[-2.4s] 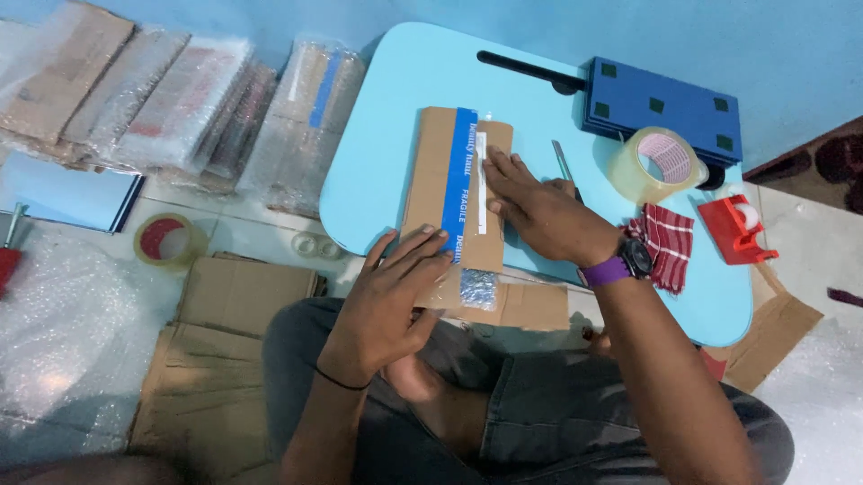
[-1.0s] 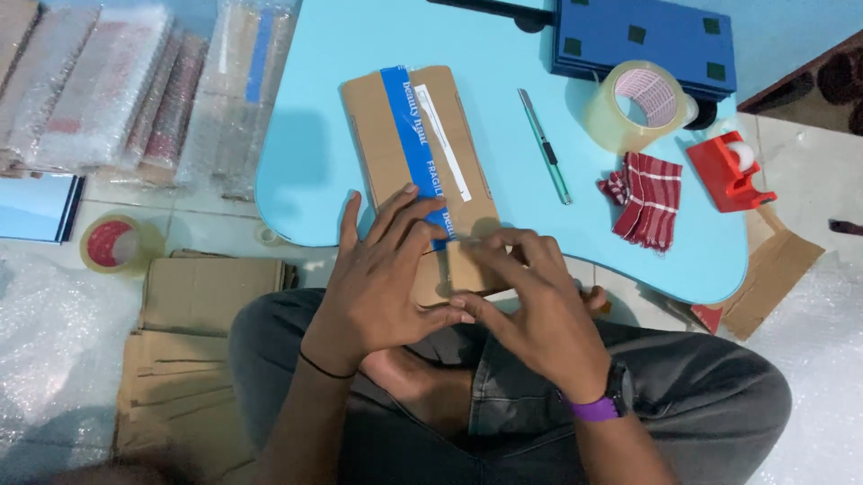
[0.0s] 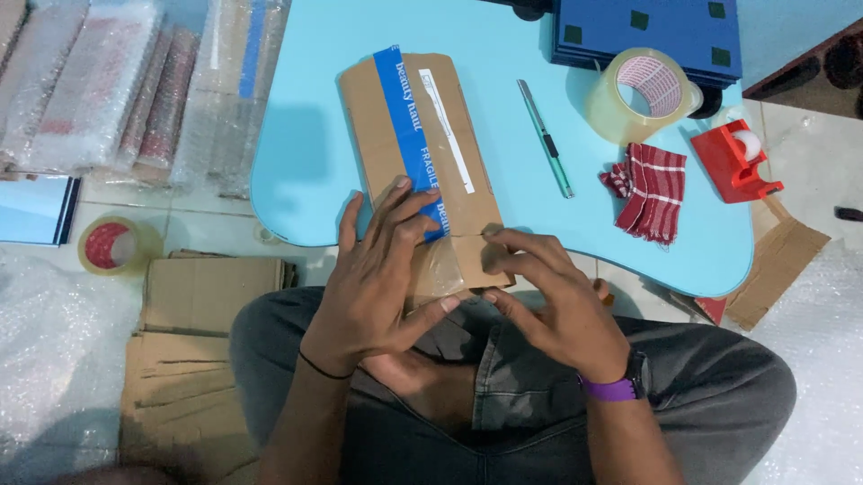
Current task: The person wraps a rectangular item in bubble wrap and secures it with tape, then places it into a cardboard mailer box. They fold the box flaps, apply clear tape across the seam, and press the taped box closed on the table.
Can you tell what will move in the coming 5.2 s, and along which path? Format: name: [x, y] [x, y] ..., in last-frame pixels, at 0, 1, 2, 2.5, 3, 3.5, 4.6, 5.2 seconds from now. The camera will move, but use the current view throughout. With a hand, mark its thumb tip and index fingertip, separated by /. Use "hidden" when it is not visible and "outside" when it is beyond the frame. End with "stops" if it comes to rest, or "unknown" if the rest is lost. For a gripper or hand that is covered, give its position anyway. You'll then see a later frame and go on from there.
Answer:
cardboard mailer box with blue tape: [423, 172] [420, 164] [386, 172] [398, 178] [406, 181] [405, 185] [402, 192] [399, 198]
left hand: [461, 298]/[437, 227] [448, 288]/[454, 234] [401, 154]/[402, 116] [397, 151]/[397, 121] [409, 181]/[393, 128] [409, 177]/[393, 131] [404, 183]/[398, 140] [403, 180]/[400, 142]
right hand: [489, 299]/[490, 267] [469, 261]/[504, 199] [393, 272]/[428, 167] [405, 249]/[429, 146] [425, 250]/[425, 151] [421, 242]/[424, 154] [433, 190]/[435, 145] [445, 185]/[449, 176]

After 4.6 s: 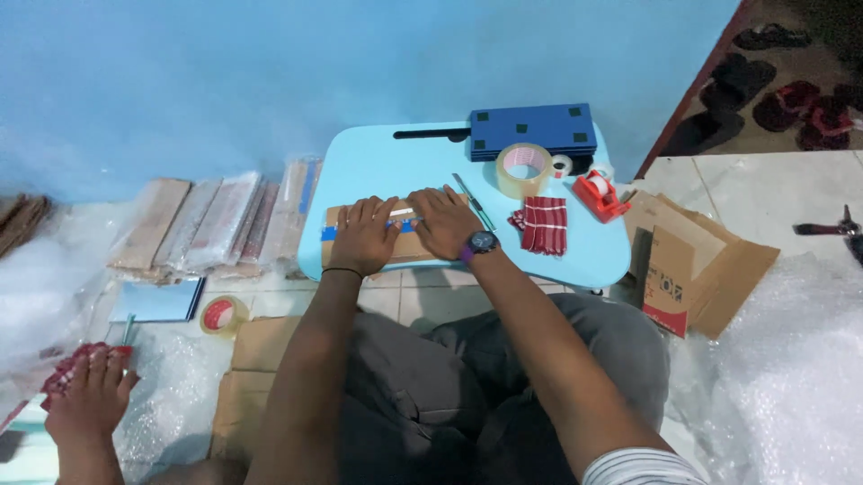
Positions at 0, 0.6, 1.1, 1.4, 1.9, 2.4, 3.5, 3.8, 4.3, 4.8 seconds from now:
large clear packing tape roll: [523, 170] [523, 170] [504, 168] [445, 177] [411, 204] [405, 192] [445, 187] [487, 193] [509, 236] [441, 341]
left hand: [399, 224]/[395, 202] [394, 219]/[393, 201] [385, 220]/[385, 205] [388, 219]/[387, 202] [376, 207]/[368, 177] [389, 174]/[394, 169] [454, 351]/[464, 347] [463, 347]/[466, 346] [462, 295]/[448, 257] [405, 359]/[406, 345]
right hand: [411, 222]/[414, 199] [419, 218]/[422, 214] [507, 188]/[507, 177] [460, 203]/[460, 188] [429, 222]/[422, 218] [428, 225]/[421, 222] [461, 212]/[451, 197] [526, 219]/[505, 197] [561, 278]/[530, 256] [463, 380]/[444, 366]

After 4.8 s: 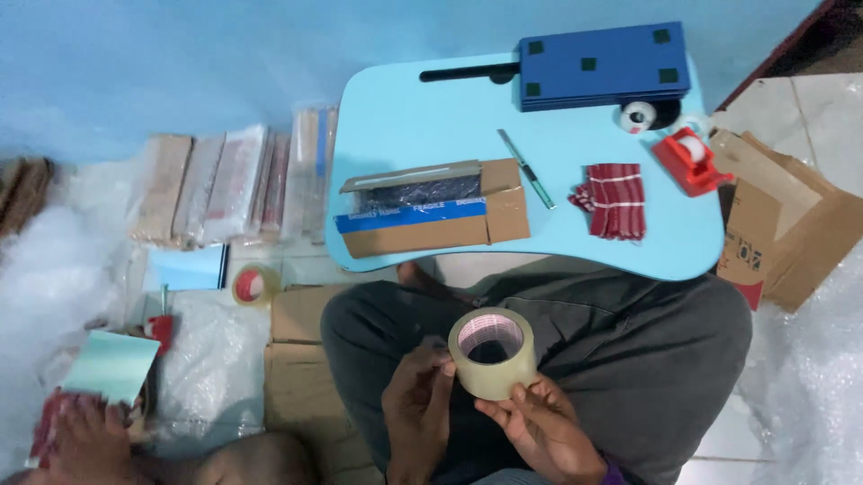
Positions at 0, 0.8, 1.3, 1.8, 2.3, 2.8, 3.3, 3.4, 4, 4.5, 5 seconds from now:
cardboard mailer box with blue tape: [431, 209] [431, 209] [431, 209] [431, 209] [437, 205] [434, 206] [441, 213] [440, 213] [447, 228] [453, 217] [453, 217]
large clear packing tape roll: [492, 352] [478, 361] [485, 375] [514, 369] [535, 282] [505, 212] [542, 237] [537, 235] [423, 194] [407, 190] [412, 192]
left hand: [451, 374]/[451, 358] [440, 339]/[446, 327] [453, 342]/[456, 339] [423, 241]/[397, 194] [425, 214]/[410, 174] [427, 218]/[418, 179] [446, 240]/[422, 189] [445, 240]/[420, 186] [441, 239]/[392, 180] [347, 184]/[355, 164] [366, 178]/[370, 182]
right hand: [517, 390]/[492, 370] [487, 414]/[483, 330] [499, 413]/[473, 363] [515, 344]/[504, 345] [561, 247]/[552, 249] [532, 170]/[523, 176] [582, 199]/[573, 200] [553, 202]/[548, 197] [394, 168]/[389, 171] [385, 171]/[386, 185] [374, 175]/[378, 179]

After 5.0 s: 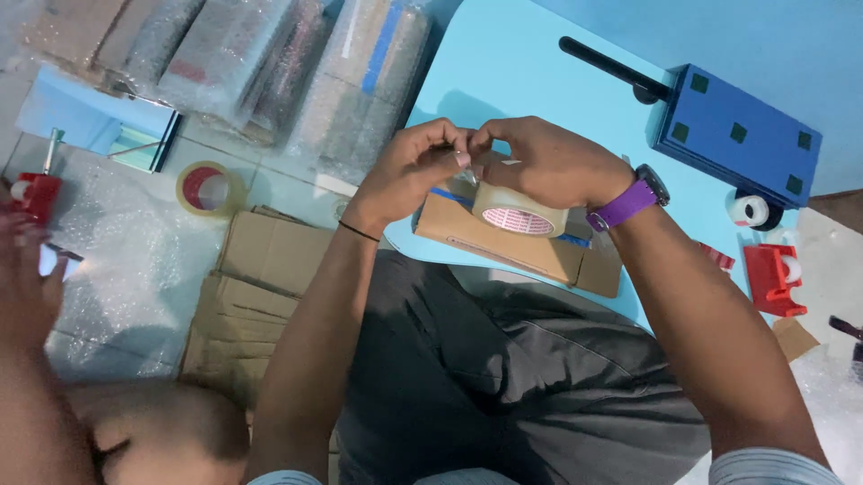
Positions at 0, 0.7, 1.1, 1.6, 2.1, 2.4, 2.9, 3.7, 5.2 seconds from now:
large clear packing tape roll: [520, 206] [544, 198] [542, 203] [559, 223] [551, 223] [550, 221] [550, 223] [541, 227] [607, 248]
left hand: [466, 156]/[464, 162] [468, 161]/[463, 167] [472, 171]/[461, 170] [464, 181]/[463, 180] [455, 189]/[450, 186] [455, 189]/[451, 174] [444, 206]/[441, 165] [499, 275]/[471, 206] [504, 285]/[513, 195]
right hand: [485, 162]/[475, 161] [559, 222]/[582, 182] [536, 227]/[587, 174] [556, 230]/[592, 193] [546, 235]/[586, 203] [548, 237]/[583, 200] [553, 247]/[584, 203] [552, 249]/[583, 213] [627, 240]/[638, 219]

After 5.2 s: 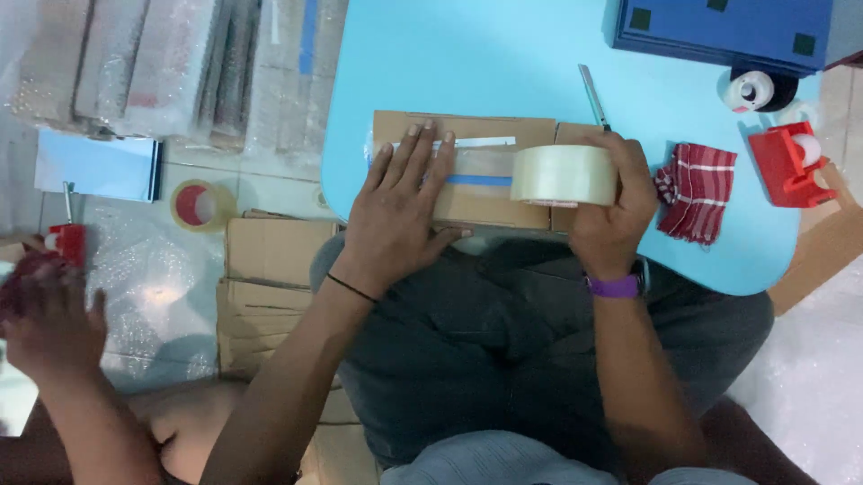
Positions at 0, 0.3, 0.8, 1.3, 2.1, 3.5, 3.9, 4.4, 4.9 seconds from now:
cardboard mailer box with blue tape: [485, 172] [489, 171] [463, 173] [462, 171] [457, 180] [524, 253] [541, 232] [569, 192] [532, 149]
large clear packing tape roll: [564, 175] [593, 181] [612, 185] [609, 186] hidden [645, 292] [632, 327] [566, 306] [524, 257]
left hand: [471, 234]/[453, 135] [469, 237]/[462, 140] [431, 234]/[431, 148] [500, 237]/[478, 143] [472, 225]/[513, 162] [498, 287]/[527, 219] [495, 234]/[558, 217] [492, 244]/[494, 218] [519, 258]/[470, 166]
right hand: [585, 161]/[593, 134] [623, 172]/[611, 141] [651, 187]/[592, 150] [632, 185]/[583, 153] [611, 190]/[577, 161] [630, 312]/[698, 200] [685, 306]/[681, 183] [648, 254]/[625, 198] [628, 205]/[583, 157]

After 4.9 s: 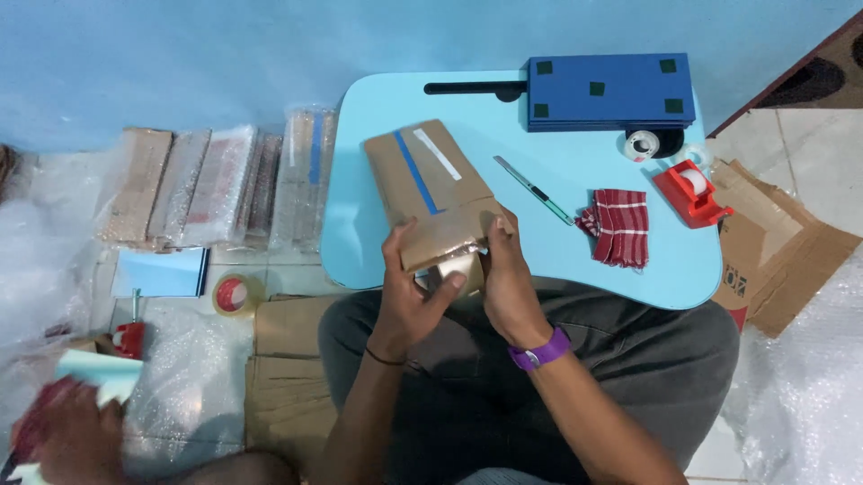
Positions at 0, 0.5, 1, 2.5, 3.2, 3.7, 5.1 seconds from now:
cardboard mailer box with blue tape: [434, 195] [428, 174] [419, 166] [400, 163] [406, 166] [415, 176] [526, 250]
large clear packing tape roll: [458, 276] [444, 264] [437, 261] [423, 264] [421, 280] [425, 295] [396, 189]
green utility knife: [534, 190] [534, 190] [528, 197] [596, 196] [517, 170] [518, 163] [710, 269]
left hand: [455, 278]/[406, 218] [448, 253]/[413, 207] [446, 248]/[408, 196] [434, 268]/[395, 190] [427, 280]/[397, 191] [433, 296]/[407, 199] [491, 245]/[483, 211]
right hand: [505, 219]/[487, 200] [494, 199]/[484, 188] [540, 212]/[547, 203] [549, 222]/[565, 215] [430, 214]/[479, 173] [446, 203]/[486, 174] [641, 306]/[683, 303]

